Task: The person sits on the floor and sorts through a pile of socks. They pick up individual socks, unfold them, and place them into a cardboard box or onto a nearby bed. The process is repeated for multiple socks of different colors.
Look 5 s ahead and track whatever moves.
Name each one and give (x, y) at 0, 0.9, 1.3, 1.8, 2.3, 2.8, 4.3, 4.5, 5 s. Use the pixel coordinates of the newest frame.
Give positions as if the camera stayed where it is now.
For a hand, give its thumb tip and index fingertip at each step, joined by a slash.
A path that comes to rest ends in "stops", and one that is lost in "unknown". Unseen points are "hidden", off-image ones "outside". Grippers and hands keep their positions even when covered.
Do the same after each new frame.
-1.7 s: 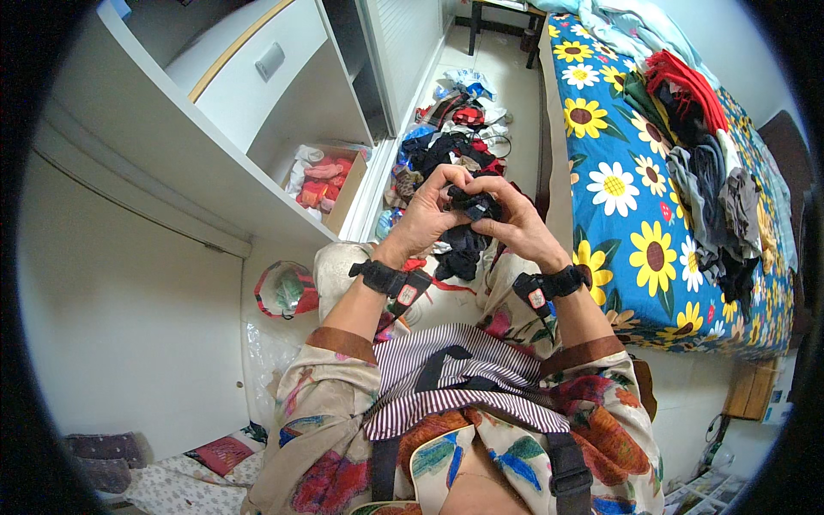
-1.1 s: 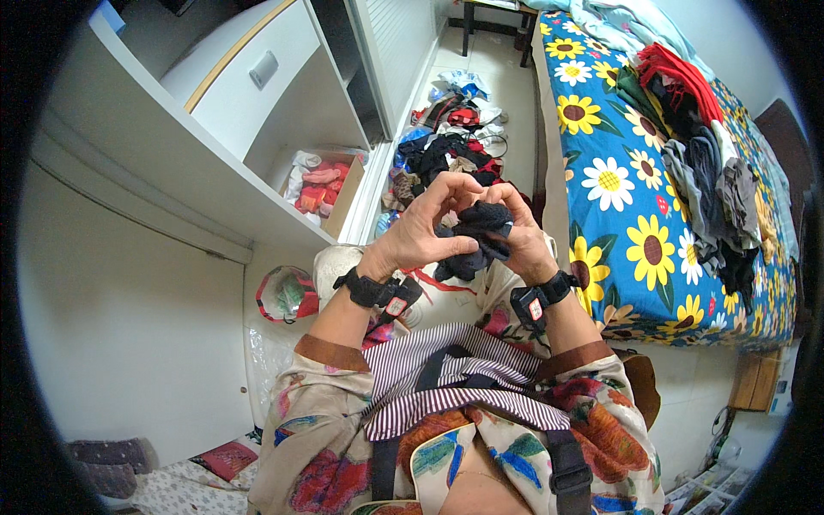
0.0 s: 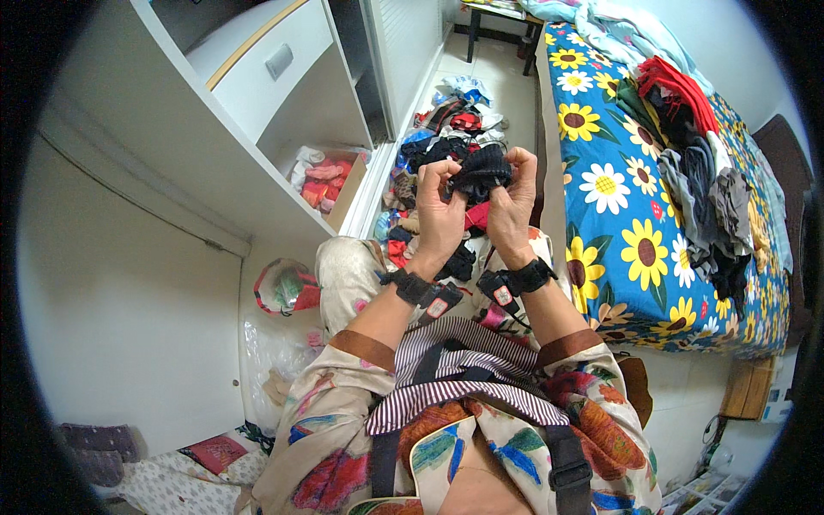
dark navy sock pair: (480, 171) (354, 167) (338, 191) (320, 218) stops
blue-gray sock: hidden (438, 233) (438, 233) (438, 233) (436, 236) (437, 198) (429, 198) stops
beige sock: hidden (418, 218) (418, 218) (424, 230) (402, 230) (404, 200) stops
left hand: (474, 189)/(460, 169) (362, 167)/(353, 177) (321, 188)/(307, 196) (413, 246)/(407, 240) (395, 230)/(391, 229) (423, 206)/(417, 200) (420, 209)/(418, 201) (416, 205)/(416, 199) (416, 202)/(416, 195)
right hand: (498, 184)/(505, 156) (474, 142)/(470, 137) (466, 192)/(464, 190) (480, 231)/(469, 217) (448, 248)/(433, 242) (441, 212)/(441, 189) (444, 204)/(449, 198) (446, 198)/(449, 192) (446, 202)/(443, 202)

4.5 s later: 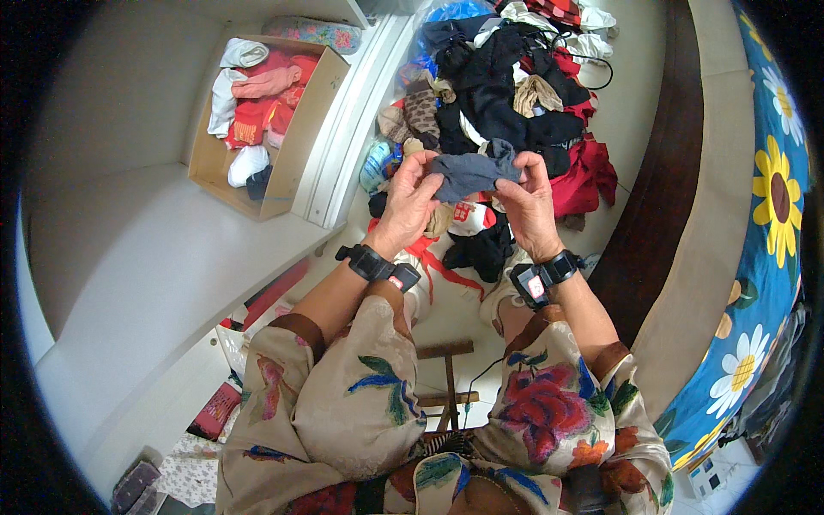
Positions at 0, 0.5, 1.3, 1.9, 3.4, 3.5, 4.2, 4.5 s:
blue-gray sock: (471, 171) (469, 167) (465, 176) (465, 179) (456, 183) (450, 181) (224, 152) (224, 152)
left hand: (439, 173)/(440, 154) (439, 170)/(441, 150) (396, 172)/(402, 166) (399, 160)/(425, 162) (448, 185)/(446, 164) (465, 198)/(455, 164) (343, 96)/(332, 82) (457, 165)/(459, 155)
right hand: (503, 179)/(512, 163) (499, 177)/(493, 171) (524, 166)/(523, 166) (523, 172)/(517, 175) (477, 194)/(477, 188) (459, 203)/(453, 195) (572, 165)/(575, 157) (532, 170)/(557, 143)

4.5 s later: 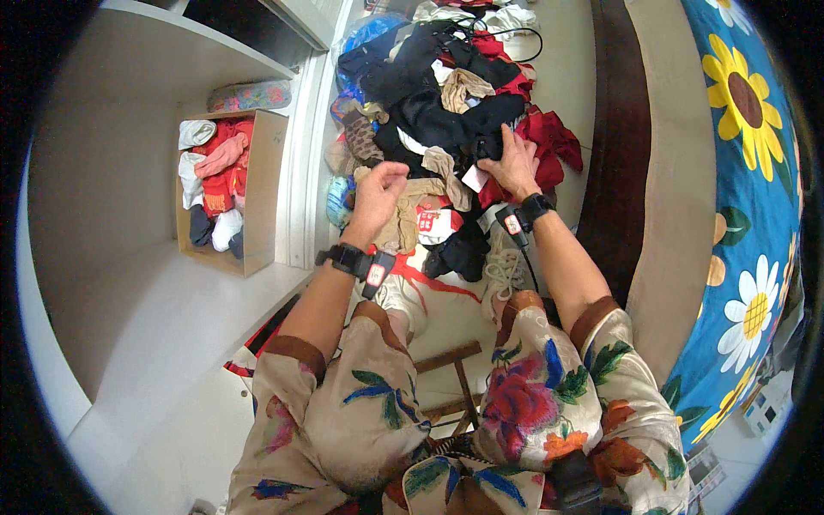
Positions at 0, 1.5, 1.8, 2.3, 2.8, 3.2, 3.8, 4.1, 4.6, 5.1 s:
black sock with white lettering: (488, 145) (422, 213) (416, 224) (406, 204) (437, 212) (418, 223) (418, 200) stops
left hand: (405, 181)/(406, 170) (407, 209)/(422, 205) (394, 209)/(413, 204) (400, 210)/(407, 192) (392, 215)/(408, 204) (392, 226)/(406, 212) (360, 213)/(379, 192) (362, 200)/(384, 188) (370, 198)/(386, 189) (363, 192)/(388, 186)
right hand: (486, 161)/(504, 127) (438, 196)/(434, 194) (425, 207)/(417, 206) (426, 225)/(420, 174) (486, 173)/(478, 167) (479, 172)/(466, 167) (479, 171)/(474, 169) (475, 166)/(473, 161) (460, 182)/(462, 157) (463, 184)/(462, 178)

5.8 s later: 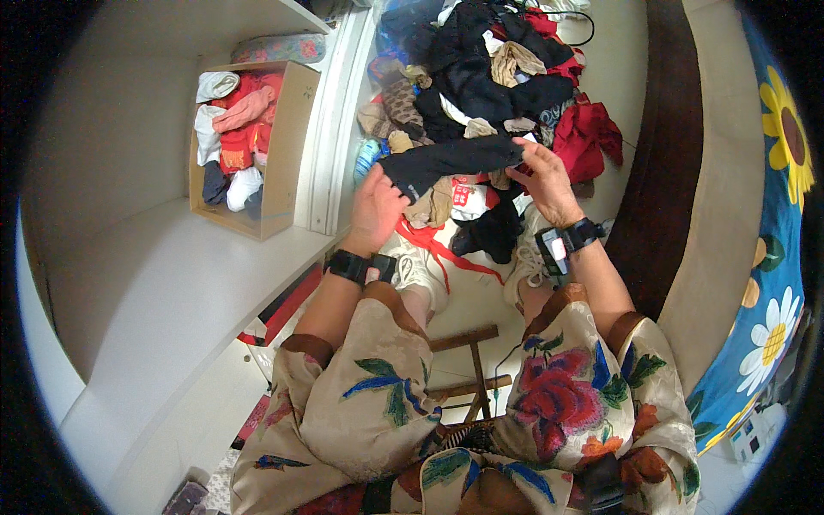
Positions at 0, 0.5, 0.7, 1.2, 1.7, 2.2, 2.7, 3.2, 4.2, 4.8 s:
black sock with white lettering: (451, 160) (473, 153) (445, 145) (490, 148) (465, 156) (459, 172) (459, 171) (472, 201) (456, 187) hidden
plain black sock: hidden hidden hidden (439, 122) (439, 122) (439, 122) (439, 122) (439, 122) (409, 117) (428, 142)
left hand: (378, 163)/(402, 159) (397, 166)/(417, 154) (421, 172)/(435, 155) (467, 196)/(448, 169) (440, 160)/(442, 153) (422, 152)/(454, 150) (445, 184)/(447, 170) (414, 161)/(424, 163) (380, 106)/(394, 99) (417, 158)/(418, 144)
right hand: (527, 149)/(520, 151) (548, 137)/(540, 123) (501, 155)/(521, 115) (490, 159)/(493, 147) (493, 169)/(477, 150) (485, 158)/(462, 152) (469, 191)/(473, 179) (481, 199)/(463, 191) (516, 210)/(485, 202) (449, 177)/(454, 141)

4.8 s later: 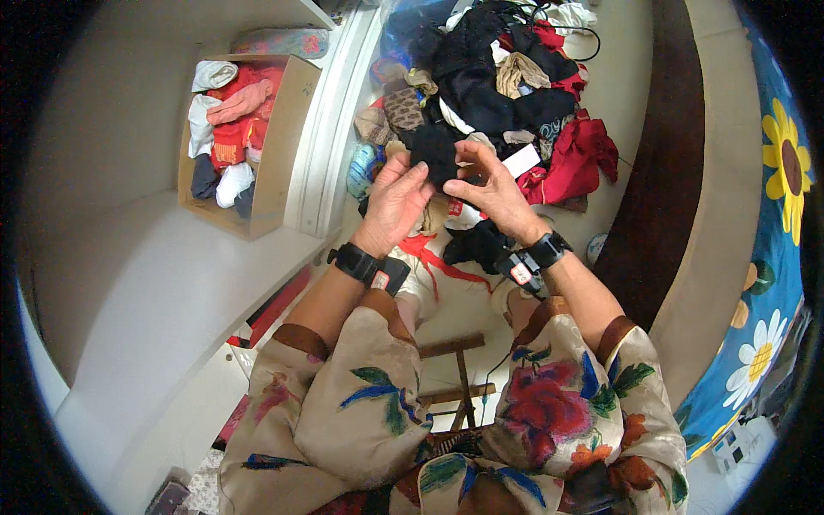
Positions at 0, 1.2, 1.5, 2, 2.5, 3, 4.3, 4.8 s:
plain black sock: (433, 151) (447, 163) (457, 166) (474, 167) (446, 163) (462, 187) (558, 166) (575, 161)
left hand: (416, 165)/(417, 151) (392, 172)/(393, 157) (383, 182)/(381, 174) (425, 191)/(428, 161) (417, 150)/(425, 146) (385, 145)/(398, 141) (384, 200)/(370, 190) (381, 204)/(368, 200)
right hand: (447, 187)/(454, 150) (518, 157)/(511, 142) (543, 146)/(541, 138) (516, 147)/(516, 141) (477, 177)/(466, 152) (479, 168)/(478, 166) (578, 152)/(572, 144) (591, 157)/(579, 140)

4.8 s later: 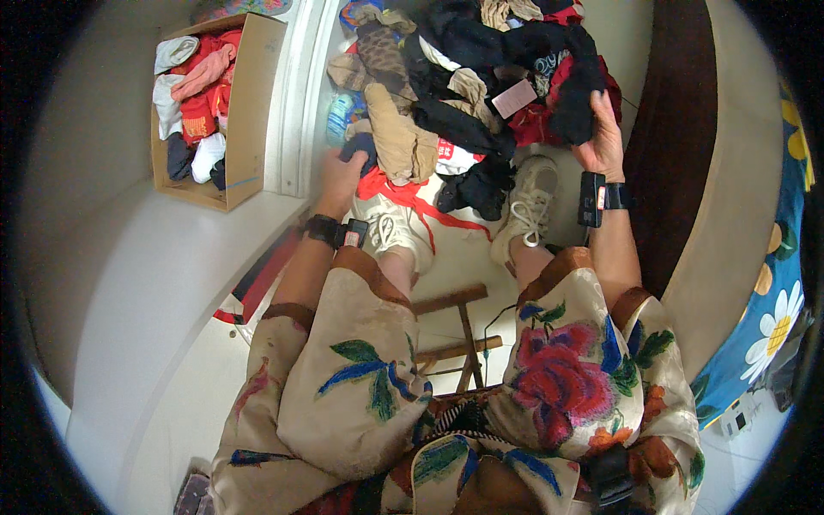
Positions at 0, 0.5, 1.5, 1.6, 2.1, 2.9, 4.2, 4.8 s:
plain black sock: (575, 97) (555, 102) (568, 87) (566, 88) (530, 97) (511, 122) (511, 122) (529, 99)
rolled navy sock: (359, 151) (248, 101) (213, 144) stops
charcoal ankle sock: (460, 192) (460, 192) (460, 192) (481, 174) (404, 98) (432, 91) (410, 114) (399, 113)
left hand: (366, 155)/(352, 153) (227, 112)/(241, 92) (460, 202)/(467, 201) (455, 198)/(458, 196) (404, 103)/(391, 75) (366, 109)/(360, 91) (375, 130)/(377, 114) (374, 144)/(366, 140)
right hand: (593, 93)/(579, 75) (569, 99)/(561, 91) (577, 91)/(568, 68) (581, 87)/(568, 66) (548, 86)/(535, 61) (510, 88)/(506, 70) (463, 114)/(453, 97) (542, 76)/(550, 59)

